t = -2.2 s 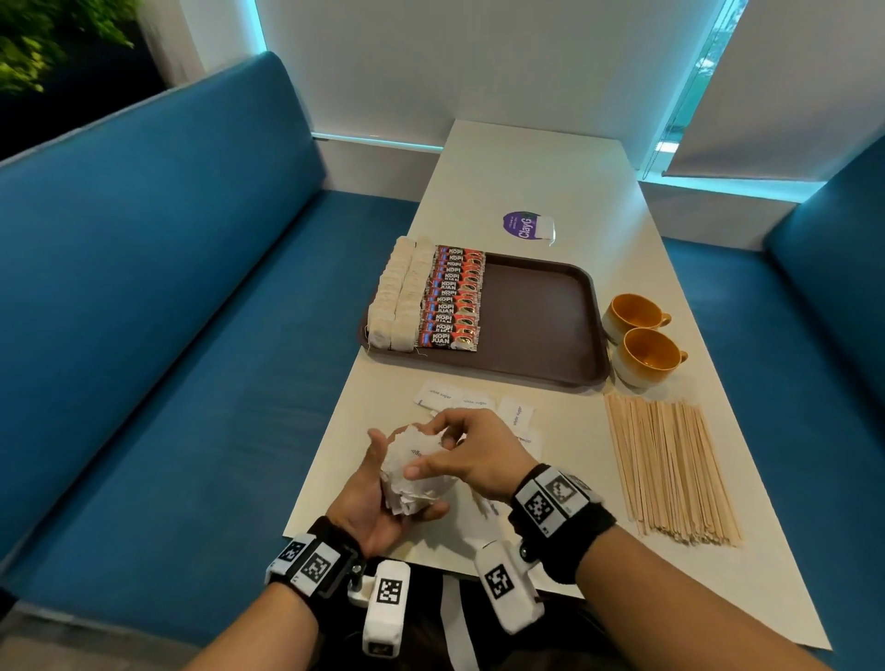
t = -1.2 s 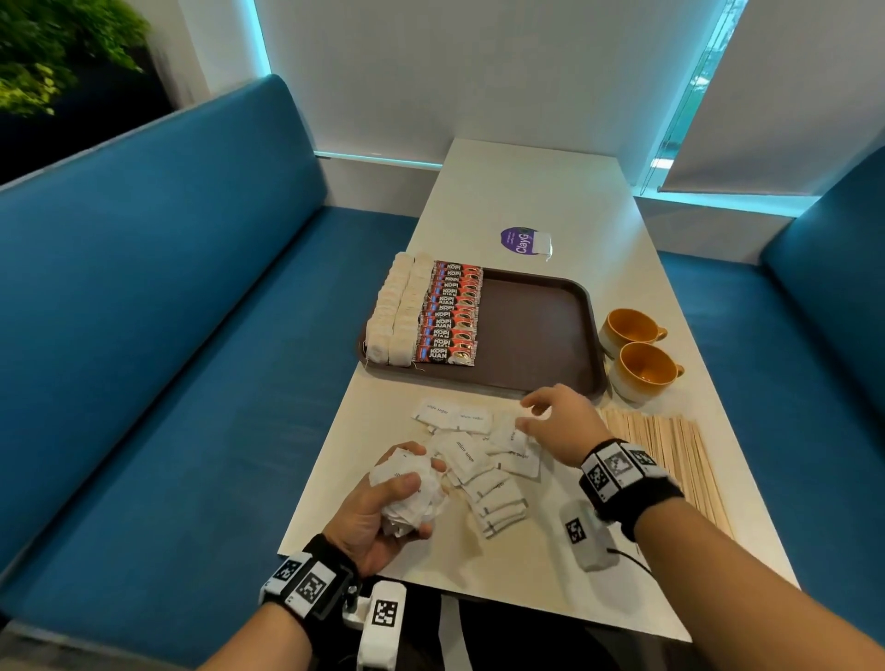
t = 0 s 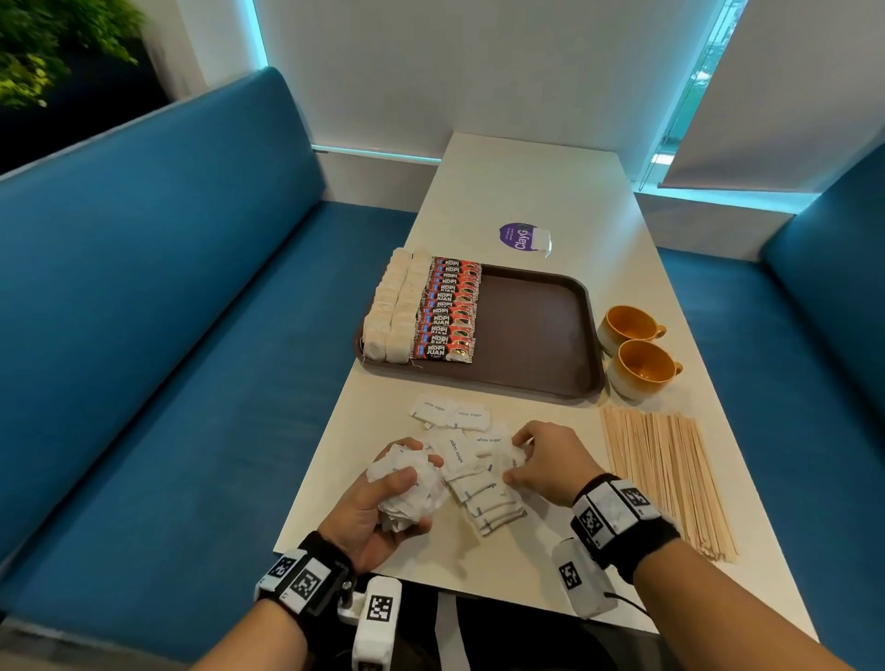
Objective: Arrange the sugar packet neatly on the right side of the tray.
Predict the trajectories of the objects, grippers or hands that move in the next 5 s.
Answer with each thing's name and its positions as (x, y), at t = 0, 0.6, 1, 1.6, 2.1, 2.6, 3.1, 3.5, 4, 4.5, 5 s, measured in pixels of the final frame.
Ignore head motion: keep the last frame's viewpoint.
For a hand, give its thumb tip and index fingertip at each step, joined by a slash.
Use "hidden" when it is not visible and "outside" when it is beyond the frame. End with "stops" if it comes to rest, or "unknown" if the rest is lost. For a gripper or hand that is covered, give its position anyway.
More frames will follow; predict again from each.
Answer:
white sugar packet: (509, 454) (535, 448) (420, 474) (409, 473) hidden hidden hidden hidden hidden hidden hidden
white sugar packet: (506, 468) (537, 458) (418, 481) (407, 482) hidden hidden hidden hidden hidden hidden hidden
white sugar packet: (489, 443) (489, 443) (490, 443) (490, 444) (491, 445) (499, 457) (498, 461) (490, 417) (468, 421) (486, 406) (418, 458)
left hand: (425, 477)/(422, 451) (420, 483)/(423, 452) (388, 451)/(439, 440) (416, 483)/(436, 465) (411, 463)/(427, 457) (413, 471)/(429, 455) (411, 470)/(429, 456) (411, 470)/(427, 452) (414, 470)/(431, 450) (408, 469)/(436, 463) (388, 450)/(436, 449)
right hand: (504, 475)/(515, 439) (523, 463)/(533, 440) (414, 487)/(430, 457) (416, 465)/(431, 450) (486, 451)/(493, 426) (504, 466)/(507, 446) (500, 478)/(506, 453) (485, 430)/(495, 422) (467, 441)/(471, 409) (477, 419)/(483, 412) (410, 474)/(434, 448)

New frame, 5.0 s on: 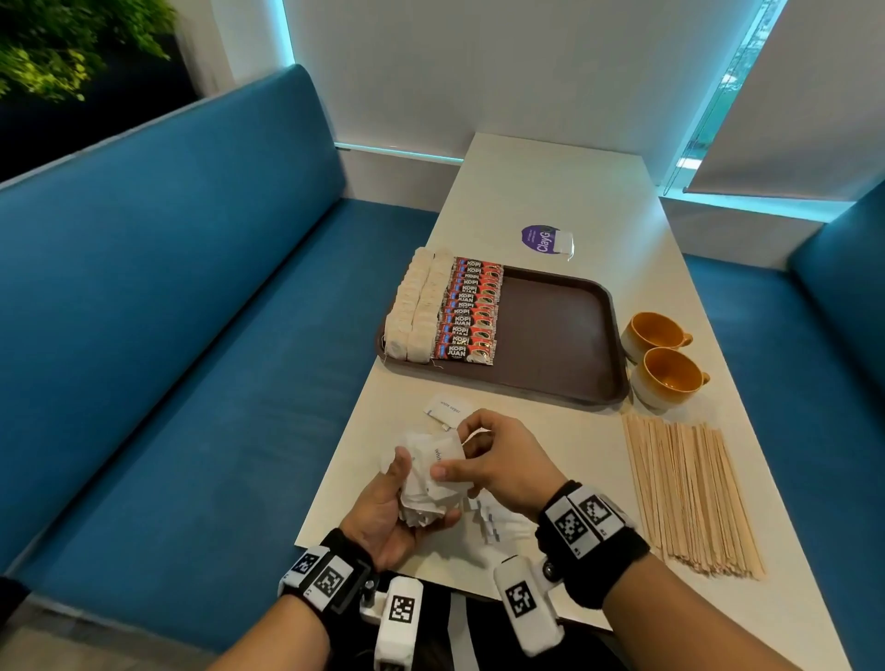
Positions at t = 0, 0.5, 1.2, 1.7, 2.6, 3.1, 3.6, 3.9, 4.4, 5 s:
white sugar packet: (478, 456) (478, 456) (489, 455) (493, 488) (514, 473) (521, 468) (522, 472) (498, 442) (431, 468) hidden
left hand: (413, 450)/(458, 451) (429, 466)/(452, 460) (424, 468)/(452, 459) (419, 461)/(445, 451) (419, 459)/(442, 449) (420, 460)/(439, 449) (428, 467)/(451, 455) (433, 461)/(448, 449) (421, 474)/(454, 452) (435, 475)/(458, 462)
right hand: (433, 475)/(456, 450) (467, 406)/(489, 438) (499, 458)/(507, 449) (493, 486)/(490, 463) (507, 500)/(505, 449) (524, 484)/(529, 446) (529, 485)/(531, 459) (505, 444)/(506, 437) (435, 475)/(456, 458) (528, 500)/(540, 468)

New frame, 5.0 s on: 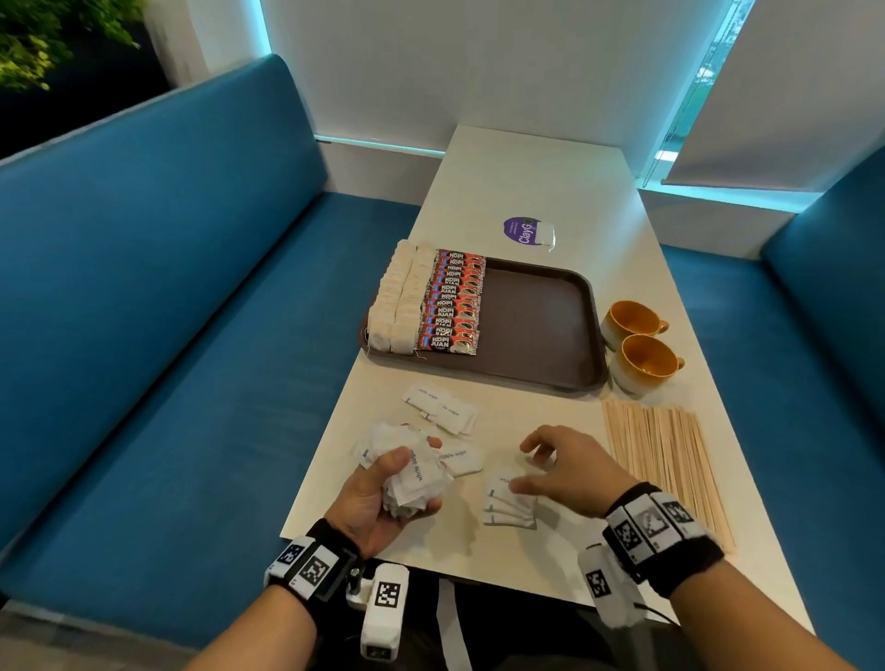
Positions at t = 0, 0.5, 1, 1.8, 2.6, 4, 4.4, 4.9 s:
white sugar packet: (507, 488) (510, 467) (463, 444) (449, 452) hidden (501, 265) stops
right hand: (511, 484)/(522, 454) (515, 466)/(518, 470) (475, 446)/(465, 443) (459, 465)/(458, 430) unknown

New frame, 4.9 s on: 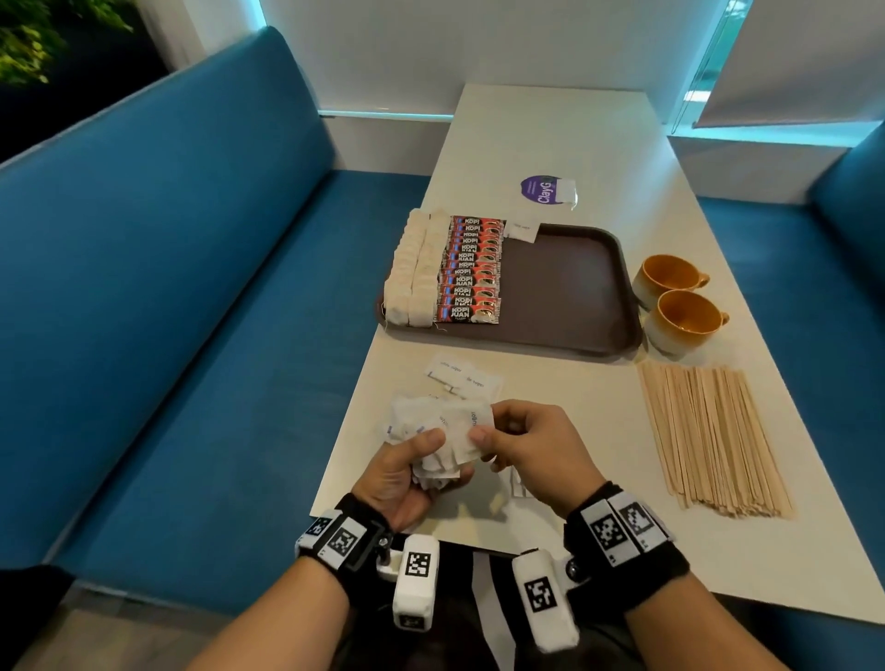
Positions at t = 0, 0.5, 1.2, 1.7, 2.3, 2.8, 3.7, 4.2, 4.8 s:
white sugar packet: (469, 426) (461, 429) (459, 425) (505, 369) hidden hidden hidden hidden hidden
right hand: (475, 434)/(474, 428) (473, 438)/(455, 424) (475, 427)/(474, 413) (515, 379)/(517, 368) unknown

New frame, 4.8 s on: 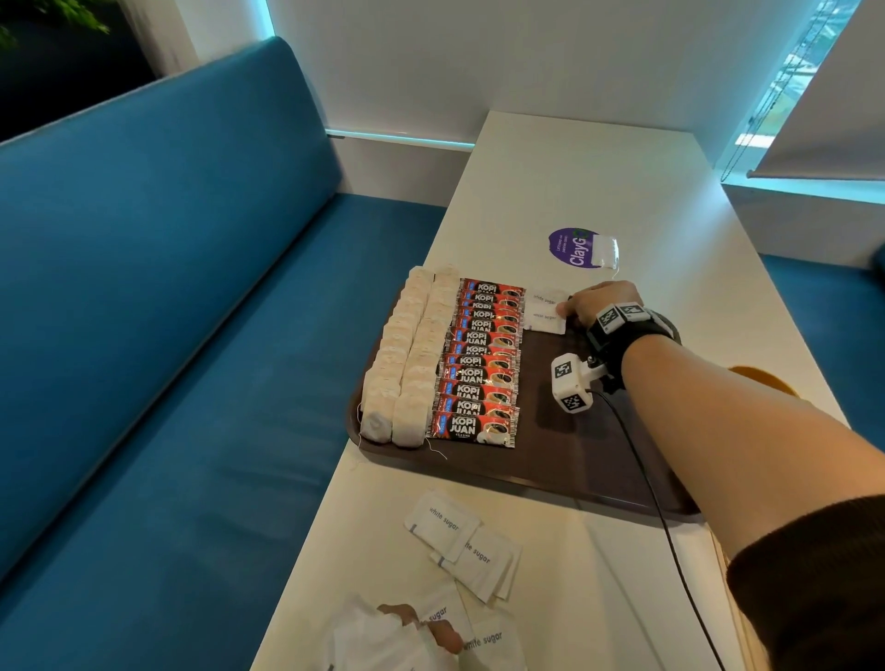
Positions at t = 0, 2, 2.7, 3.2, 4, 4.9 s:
white sugar packet: hidden hidden (452, 665) outside outside (575, 316)

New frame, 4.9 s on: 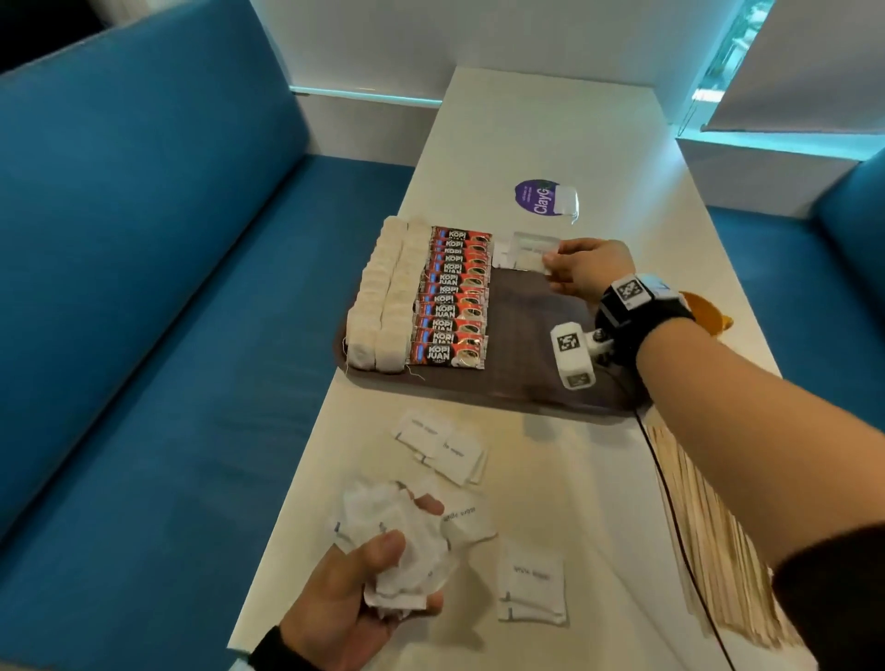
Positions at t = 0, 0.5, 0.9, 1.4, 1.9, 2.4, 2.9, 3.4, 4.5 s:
bunch of white sugar packets: (394, 545) (387, 557) (388, 558) (391, 560) (381, 569) (388, 575) (376, 574) (389, 574) (419, 556)
white sugar packet: (535, 253) (512, 268) (511, 267) (511, 277) stops
white sugar packet: hidden hidden hidden hidden (429, 555) (449, 537) (447, 576) (453, 555) (481, 551)
left hand: (409, 558)/(440, 510) (230, 588)/(254, 551) unknown
right hand: (541, 260)/(551, 255) (522, 266)/(529, 259) (540, 252)/(538, 252) (481, 437)/(489, 428) (419, 593)/(441, 548) (471, 535)/(459, 525) (478, 553)/(458, 559) (468, 552)/(484, 495) (471, 585)/(486, 555)

